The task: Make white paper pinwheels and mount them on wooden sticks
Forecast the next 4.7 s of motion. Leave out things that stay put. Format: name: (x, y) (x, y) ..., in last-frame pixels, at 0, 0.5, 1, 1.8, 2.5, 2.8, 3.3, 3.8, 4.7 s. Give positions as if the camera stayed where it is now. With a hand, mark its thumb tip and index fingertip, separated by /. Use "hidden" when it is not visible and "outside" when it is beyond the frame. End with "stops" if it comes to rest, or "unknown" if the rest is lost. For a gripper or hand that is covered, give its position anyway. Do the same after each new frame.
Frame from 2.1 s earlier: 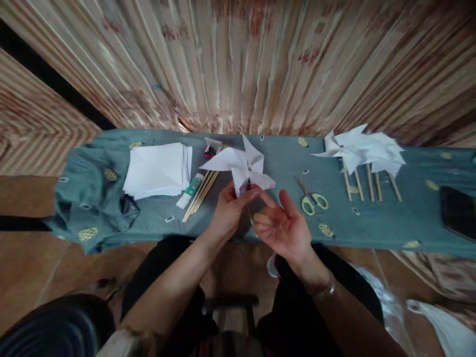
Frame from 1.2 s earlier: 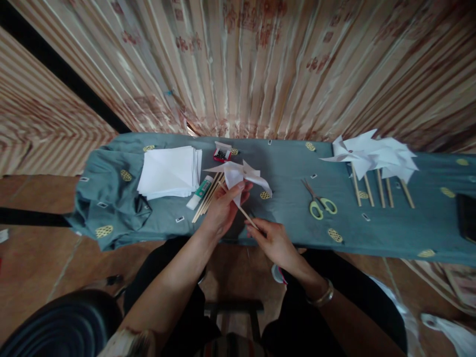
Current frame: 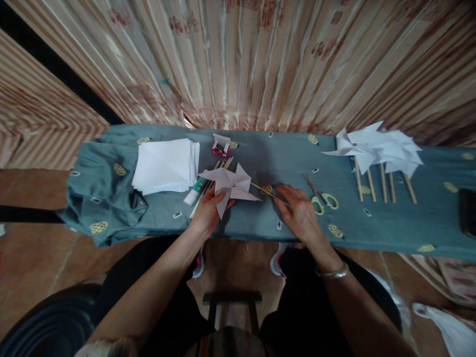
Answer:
white paper pinwheel: (232, 184) (242, 186) (244, 193) (245, 307) (307, 262) (299, 227) (256, 232) (319, 180) (261, 242)
wooden stick: (269, 194) (275, 196) (282, 198) (279, 193) (307, 198) (299, 202) (239, 220) (219, 179) (257, 245)
left hand: (228, 192)/(226, 186) (231, 197)/(232, 185) (237, 205)/(235, 192) (277, 198)/(286, 195) (316, 192)/(314, 192) (313, 196)/(306, 192) (255, 205)/(250, 199) (220, 180)/(218, 178) (256, 276)/(266, 279)
right hand: (276, 199)/(272, 190) (260, 186)/(263, 169) (247, 200)/(248, 191) (269, 291)/(254, 298) (316, 266)/(307, 248) (320, 229)/(318, 224) (263, 233)/(262, 234) (313, 189)/(314, 185) (265, 237)/(263, 236)

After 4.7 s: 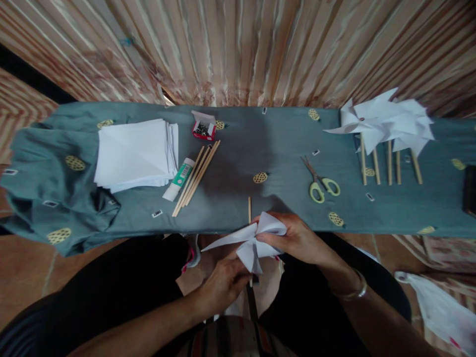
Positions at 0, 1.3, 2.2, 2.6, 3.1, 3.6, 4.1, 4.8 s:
white paper pinwheel: (254, 240) (241, 236) (244, 230) (245, 225) (244, 224) (248, 227) (247, 226) (244, 223)
wooden stick: (250, 241) (251, 246) (253, 252) (254, 254) (259, 266) (257, 261) (254, 256) (255, 258)
left hand: (250, 275)/(260, 277) (254, 261)/(258, 272) (252, 259)/(261, 274) (254, 263)/(259, 277) (245, 295)/(255, 306) unknown
right hand: (258, 235)/(256, 232) (255, 228)/(248, 222) (258, 220)/(252, 218) (257, 220)/(249, 215) (255, 219)/(247, 216) (258, 225)/(249, 219) (256, 221)/(248, 217) (257, 220)/(248, 217)

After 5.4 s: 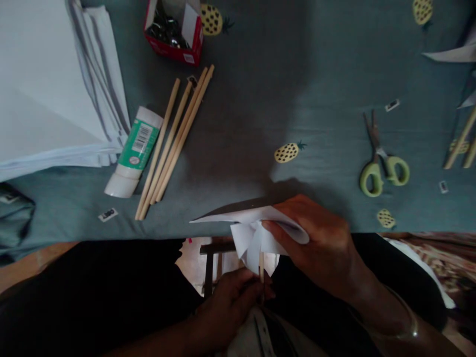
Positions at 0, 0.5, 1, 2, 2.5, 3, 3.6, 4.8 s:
white paper pinwheel: (257, 231) (256, 217) (253, 213) hidden hidden hidden hidden (332, 302)
wooden stick: (262, 263) (262, 283) (257, 296) (246, 258) (294, 286) (307, 274) (305, 288) (262, 320)
left hand: (263, 283)/(269, 294) (273, 304)/(272, 294) (272, 305)/(269, 276) (243, 305)/(259, 254) unknown
right hand: (268, 224)/(266, 226) (264, 218)/(269, 222) (260, 220)/(265, 215) unknown

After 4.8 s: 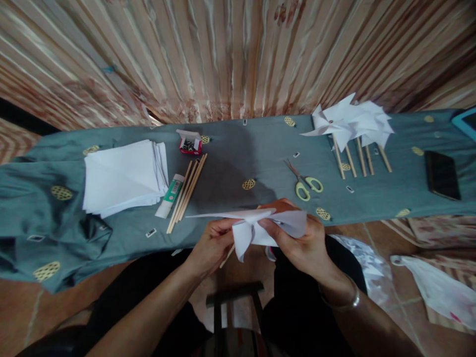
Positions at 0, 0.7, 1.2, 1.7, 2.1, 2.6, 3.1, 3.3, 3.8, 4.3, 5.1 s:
white paper pinwheel: (254, 227) (225, 235) (222, 269) (221, 251) (220, 249) (220, 248) (220, 248) (220, 247) (221, 246) (222, 236) (221, 234)
wooden stick: (234, 247) (221, 300) (216, 285) (219, 268) (220, 266) (221, 267) (221, 267) (221, 267) (221, 267) (225, 281) (219, 282)
left hand: (252, 232)/(251, 230) (234, 261)/(229, 260) (226, 261)/(223, 252) (227, 255)/(224, 254) (227, 252)/(222, 258) (227, 251)/(225, 252) (227, 250)/(223, 253) (228, 252)/(223, 252) (229, 253)/(222, 256) (232, 253)/(229, 252) (227, 257)/(225, 258)
right hand: (263, 223)/(261, 222) (226, 239)/(232, 237) (229, 260)/(230, 259) (229, 251)/(222, 241) (230, 247)/(221, 238) (230, 243)/(222, 237) (230, 244)/(221, 238) (231, 242)/(223, 237) (227, 241)/(223, 238) (227, 233)/(230, 235) (227, 233)/(235, 233)

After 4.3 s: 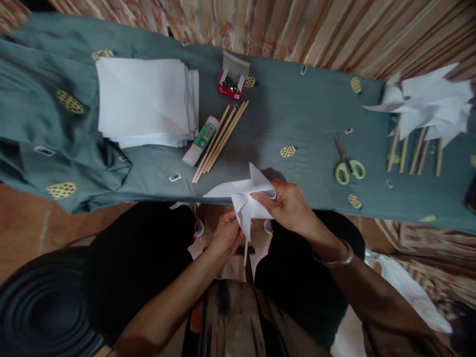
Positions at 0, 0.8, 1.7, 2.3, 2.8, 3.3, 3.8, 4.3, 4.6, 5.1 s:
wooden stick: (246, 238) (240, 238) stops
left hand: (259, 214)/(252, 214) (253, 218)/(250, 218) (255, 216)/(246, 220) (254, 216)/(245, 219) (254, 215)/(247, 218) (254, 216)/(247, 218) (254, 215)/(245, 219) (254, 215)/(244, 219) (254, 216)/(246, 217) (253, 214)/(247, 217)
right hand: (255, 194)/(256, 198) (255, 194)/(263, 197) (256, 193)/(259, 193) (253, 193)/(256, 192) (252, 193)/(256, 193) (255, 195)/(260, 191) stops

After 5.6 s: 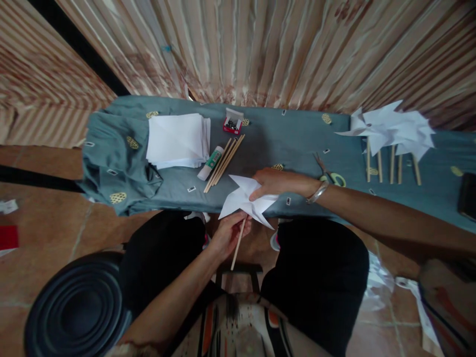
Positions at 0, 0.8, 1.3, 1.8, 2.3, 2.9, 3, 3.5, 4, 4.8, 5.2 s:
white paper pinwheel: (248, 200) (257, 200) (256, 200) (256, 200) (256, 200) (255, 201) (257, 200) (250, 200) (250, 199) (260, 192) (263, 181)
wooden stick: (241, 235) (242, 231) (241, 232) (241, 232) (241, 231) (239, 231) (242, 228) (247, 224) (248, 227) (250, 218) (253, 216)
left hand: (248, 214)/(248, 216) (255, 201)/(260, 199) (252, 198)/(254, 199) (252, 197)/(253, 198) (252, 198)/(253, 199) (252, 197)/(253, 198) (254, 197)/(255, 194) (233, 232)/(231, 229) (256, 231)/(254, 232) (256, 223)/(254, 232) (263, 215)/(261, 220)
right hand: (252, 201)/(255, 197) (253, 199)/(256, 195) (251, 199)/(256, 195) (249, 198)/(257, 195) (248, 200)/(258, 197) (249, 197)/(257, 195) (250, 198)/(256, 196) (253, 198)/(256, 195) (254, 196)/(256, 195) (266, 193)/(262, 189) (267, 182)/(268, 180)

